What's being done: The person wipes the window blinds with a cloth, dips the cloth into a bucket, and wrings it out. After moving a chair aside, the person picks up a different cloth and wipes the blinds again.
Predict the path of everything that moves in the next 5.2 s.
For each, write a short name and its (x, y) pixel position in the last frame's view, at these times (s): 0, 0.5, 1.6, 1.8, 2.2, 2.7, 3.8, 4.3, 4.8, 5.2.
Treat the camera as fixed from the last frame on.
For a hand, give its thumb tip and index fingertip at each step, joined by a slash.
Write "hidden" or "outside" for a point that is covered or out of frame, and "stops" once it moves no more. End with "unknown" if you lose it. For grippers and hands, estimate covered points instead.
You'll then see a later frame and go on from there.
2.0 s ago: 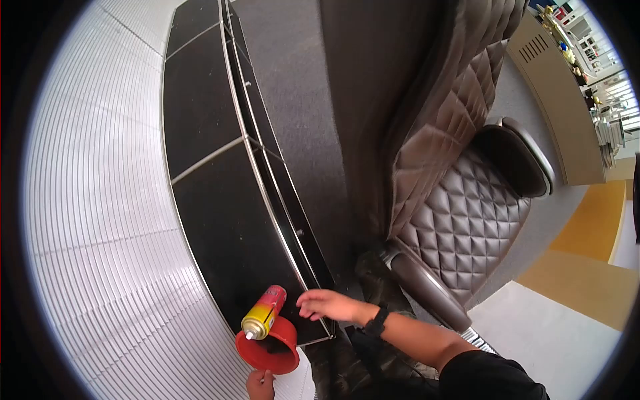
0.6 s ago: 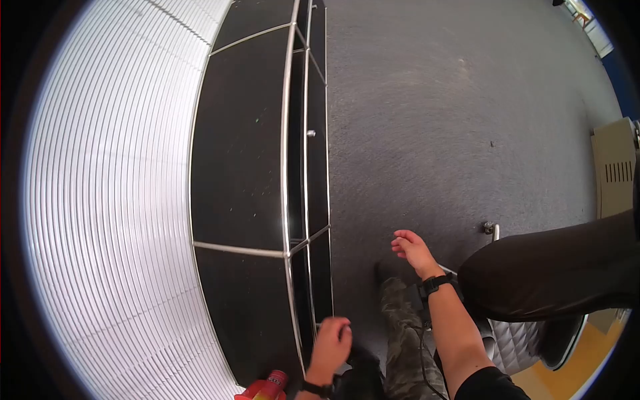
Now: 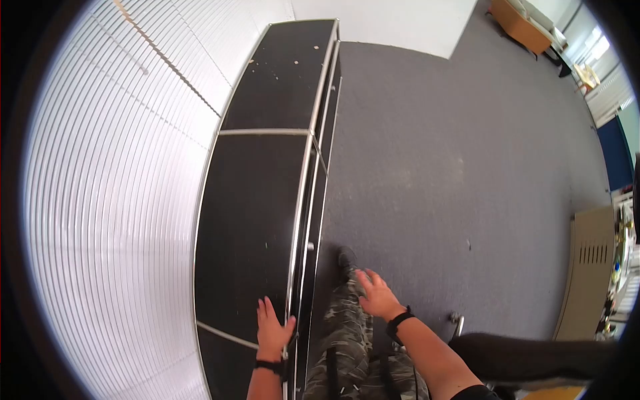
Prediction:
purple cloth: hidden hidden (305, 273) (260, 343) hidden hidden hidden hidden hidden hidden
left hand: (293, 321)/(266, 300) (290, 316)/(274, 293) (297, 308)/(274, 294) (287, 362)/(247, 340) unknown
right hand: (362, 296)/(358, 271) (290, 206)/(287, 201) (322, 254)/(314, 251) (266, 328)/(254, 326) outside unknown

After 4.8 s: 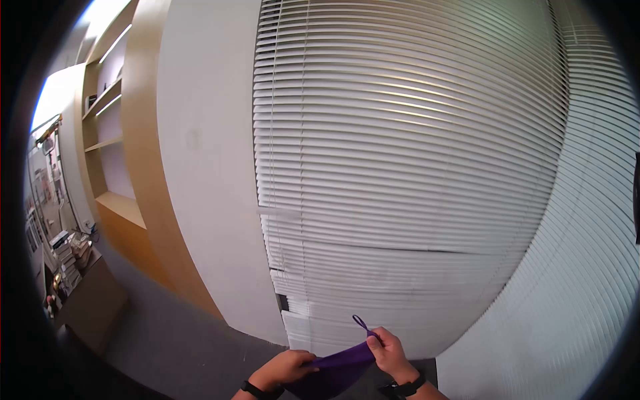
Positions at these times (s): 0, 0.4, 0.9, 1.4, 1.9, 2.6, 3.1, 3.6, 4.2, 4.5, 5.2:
purple cloth: (336, 371) (420, 255) (428, 194) (341, 72) (329, 117) (316, 239) (337, 51) (280, 132) (278, 185) (283, 207) (272, 76)
left hand: (318, 370)/(316, 363) (398, 261)/(398, 254) (295, 207)/(302, 198) (277, 113)/(284, 93) (281, 118)/(288, 97) (277, 114)/(283, 92) (260, 118)/(277, 93) (229, 131)/(242, 106) unknown
right hand: (366, 339)/(367, 342) (433, 281)/(436, 271) (418, 203)/(434, 181) (325, 58)/(343, 46) (316, 133)/(320, 115) (303, 243)/(300, 239) (317, 60)/(323, 51) (275, 139)/(268, 123) (270, 190)/(269, 184) (276, 212)/(272, 208) (263, 87)/(260, 73)

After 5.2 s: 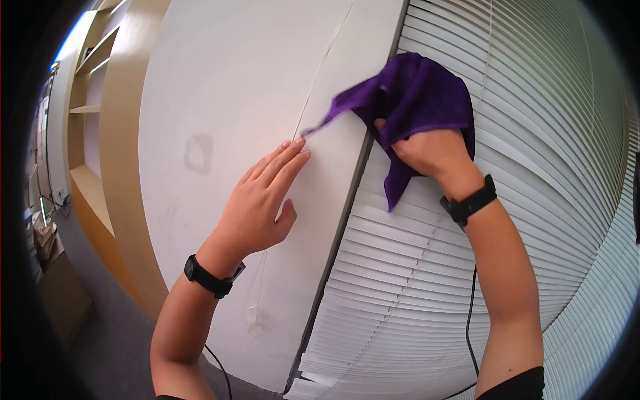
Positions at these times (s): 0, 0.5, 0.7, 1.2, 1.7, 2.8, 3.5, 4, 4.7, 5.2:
purple cloth: (418, 103) (374, 210) (356, 253) (334, 298) (328, 312) (470, 263) (507, 276) (546, 287) (559, 252) (573, 265)
left hand: (278, 197)/(307, 152) (275, 207)/(304, 158) (274, 207)/(303, 157) (272, 210)/(296, 162) (243, 239)/(260, 196) (442, 269)/(460, 241) (441, 245)/(444, 218) (459, 247)/(457, 219) (473, 249)/(464, 221) (478, 251)/(473, 222)
right hand: (385, 115)/(388, 82) (353, 223)/(363, 177) (340, 259)/(347, 222) (329, 298)/(327, 273) (319, 316)/(320, 297) (437, 265)/(461, 240) (498, 281)/(508, 262) (537, 286)/(544, 278) (555, 255)/(561, 240) (565, 264)/(570, 257)

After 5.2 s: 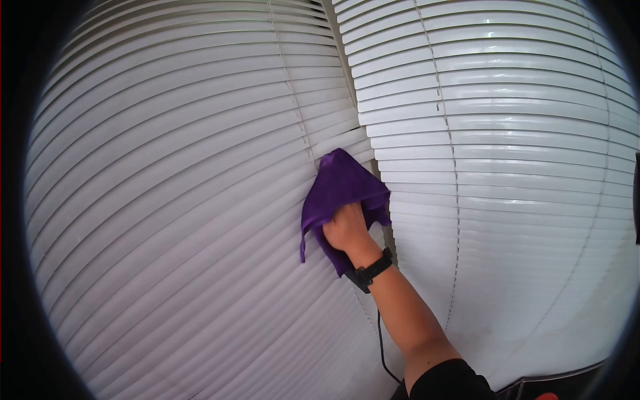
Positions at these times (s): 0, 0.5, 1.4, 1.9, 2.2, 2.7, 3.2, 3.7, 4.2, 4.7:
purple cloth: (342, 190) (363, 215) (253, 125) (340, 126) (101, 60) (67, 90) (218, 23) (313, 50) (338, 91) (325, 368)
right hand: (317, 209)/(320, 184) (331, 220)/(346, 196) (234, 146)/(234, 94) (308, 115)/(321, 90) (62, 128)/(73, 85) unknown

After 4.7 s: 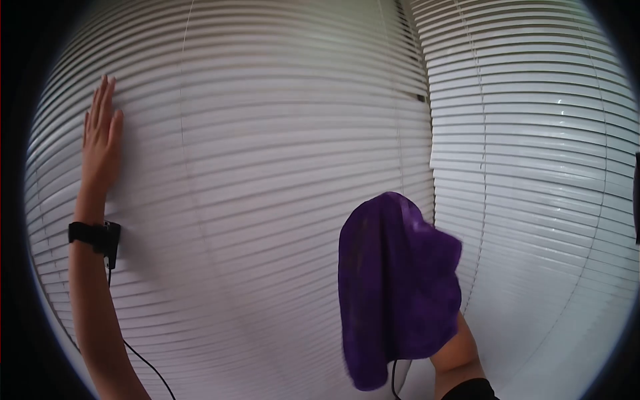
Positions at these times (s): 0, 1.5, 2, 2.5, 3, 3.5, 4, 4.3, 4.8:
purple cloth: (396, 281) (348, 374) (357, 363) (355, 362) (415, 299) (422, 283) (379, 286) (344, 295) (326, 303)
left hand: (115, 114)/(112, 82) (283, 384)/(289, 383) (345, 393)/(343, 374) (345, 389)/(358, 371) outside (275, 399)/(283, 396) stops
right hand: (418, 237)/(383, 231) (386, 355)/(371, 347) (369, 371)/(360, 349) (354, 377)/(352, 352) (418, 307)/(423, 287) (416, 288)/(430, 265) (374, 290)/(382, 264) (341, 299)/(345, 275) (328, 317)/(312, 292)

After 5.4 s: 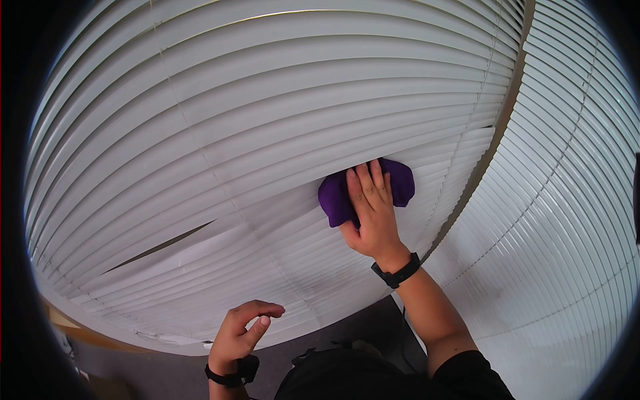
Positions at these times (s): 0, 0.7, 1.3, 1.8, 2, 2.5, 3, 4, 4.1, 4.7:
purple cloth: (364, 190) (364, 190) (364, 191) (353, 229) (363, 263) (292, 236) (356, 189) (463, 196) (476, 194) (496, 107)
left hand: (271, 318)/(280, 311) (261, 302)/(258, 301) (234, 258)/(268, 231) (236, 238)/(248, 208) (237, 235)/(244, 208) (235, 235)/(242, 208) (234, 234)/(241, 210) (235, 232)/(239, 208) (236, 235)/(240, 211) (236, 240)/(241, 216)

